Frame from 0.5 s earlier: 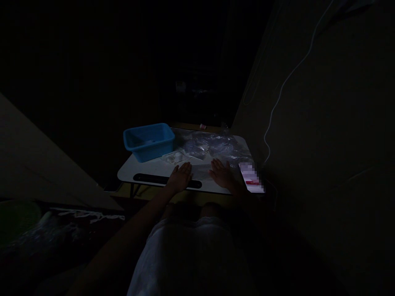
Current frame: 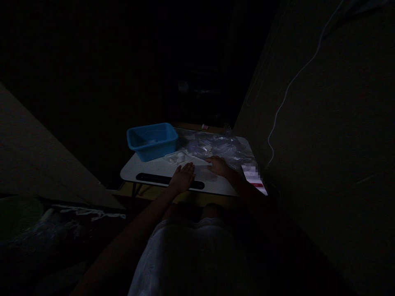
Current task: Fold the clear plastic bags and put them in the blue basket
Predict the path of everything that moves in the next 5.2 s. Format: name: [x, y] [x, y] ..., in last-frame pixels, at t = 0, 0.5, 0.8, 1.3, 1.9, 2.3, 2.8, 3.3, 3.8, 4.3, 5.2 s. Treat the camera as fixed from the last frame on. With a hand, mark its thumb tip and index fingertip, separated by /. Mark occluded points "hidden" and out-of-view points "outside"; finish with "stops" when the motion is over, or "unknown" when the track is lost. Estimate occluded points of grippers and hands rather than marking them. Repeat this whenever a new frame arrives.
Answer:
left hand: [194, 175]/[195, 166] [194, 175]/[193, 163] [195, 173]/[192, 164] [192, 163]/[188, 165] [197, 161]/[195, 162] [198, 163]/[193, 167] [196, 166]/[193, 169] [197, 167]/[196, 165] [198, 167]/[197, 165] [195, 165]/[195, 167] [191, 171]/[199, 163]
right hand: [209, 167]/[204, 161] [195, 165]/[195, 163] [204, 168]/[203, 168] [202, 165]/[203, 166] [206, 168]/[208, 170] [205, 170]/[208, 171] [207, 169]/[209, 170] stops

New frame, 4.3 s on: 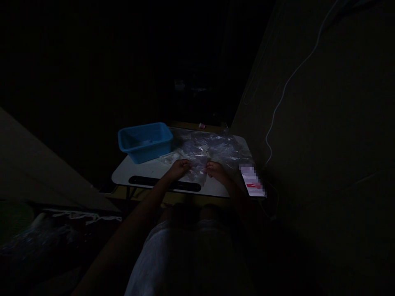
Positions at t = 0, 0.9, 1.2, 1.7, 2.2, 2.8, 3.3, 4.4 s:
left hand: [191, 166]/[191, 168] [188, 173]/[195, 164] [186, 170]/[193, 167] [192, 168]/[196, 163] [197, 183]/[195, 171] [212, 178]/[206, 168] [207, 178]/[202, 170] [190, 177]/[191, 166]
right hand: [204, 169]/[206, 169] [206, 170]/[206, 168] [207, 170]/[205, 170] [209, 170]/[205, 165] [198, 180]/[199, 169] [196, 187]/[196, 169] [196, 185]/[199, 169] [192, 183]/[195, 168]

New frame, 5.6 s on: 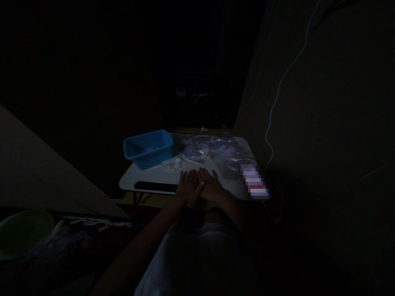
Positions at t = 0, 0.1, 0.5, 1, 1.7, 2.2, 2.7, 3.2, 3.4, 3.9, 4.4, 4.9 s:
clear plastic bag: [197, 178] [197, 178] [197, 178] [197, 178] [197, 178] [198, 178] [197, 177] [199, 171] [199, 166] [196, 176] stops
left hand: [203, 183]/[199, 173] [203, 183]/[198, 173] [195, 180]/[195, 173] [191, 181]/[194, 172] [193, 181]/[194, 171] [193, 181]/[193, 171] [189, 174]/[190, 166] [190, 168]/[192, 168] [189, 168]/[191, 167] [185, 182]/[190, 179] [204, 178]/[203, 169] [206, 179]/[203, 172]
right hand: [197, 186]/[196, 172] [196, 187]/[196, 173] [194, 189]/[197, 172] [195, 188]/[197, 172] [204, 181]/[205, 173] [199, 173]/[200, 170] [202, 175]/[202, 176] [208, 170]/[205, 170] [208, 166]/[204, 167] [208, 179]/[204, 171] [197, 188]/[200, 172] [197, 189]/[200, 172]

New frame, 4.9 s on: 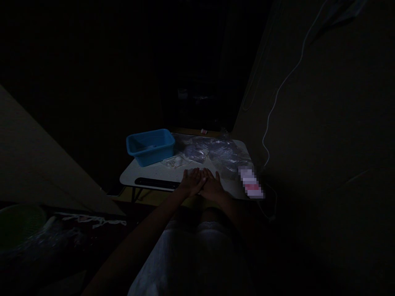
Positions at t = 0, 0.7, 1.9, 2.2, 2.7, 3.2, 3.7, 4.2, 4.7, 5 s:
left hand: [205, 179]/[202, 172] [196, 179]/[196, 170] [192, 179]/[189, 169] [187, 177]/[189, 166] [185, 179]/[190, 174] [186, 179]/[191, 172] [192, 175]/[196, 168] [192, 178]/[193, 171] stops

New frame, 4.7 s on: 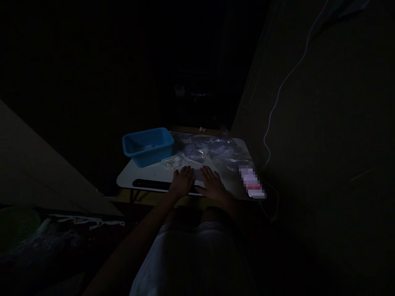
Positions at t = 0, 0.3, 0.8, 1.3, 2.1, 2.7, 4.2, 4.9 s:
clear plastic bag: [197, 174] [197, 174] [197, 174] [197, 174] [197, 174] [197, 174] [198, 172] [169, 140]
left hand: [193, 178]/[194, 170] [194, 178]/[194, 170] [188, 176]/[190, 166] [203, 179]/[203, 172] [193, 179]/[193, 170] [194, 177]/[192, 170] [192, 170]/[189, 175] [140, 132]/[142, 134]
right hand: [197, 188]/[200, 169] [197, 185]/[203, 171] [197, 184]/[203, 171] [198, 187]/[201, 170] [198, 185]/[203, 169] [207, 179]/[199, 172] [206, 170]/[207, 173] [184, 140]/[186, 142]

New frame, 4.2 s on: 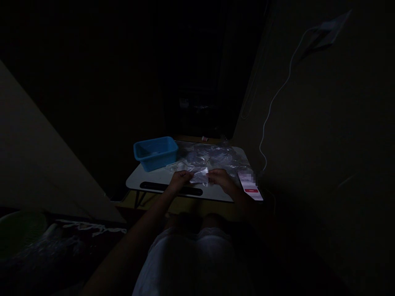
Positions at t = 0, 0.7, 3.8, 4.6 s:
clear plastic bag: [199, 176] [174, 147] [154, 159] [153, 155]
left hand: [194, 174]/[191, 179] [149, 139]/[150, 142] unknown
right hand: [207, 175]/[207, 177] [187, 147]/[189, 149] [157, 157]/[155, 159] [162, 142]/[158, 143]

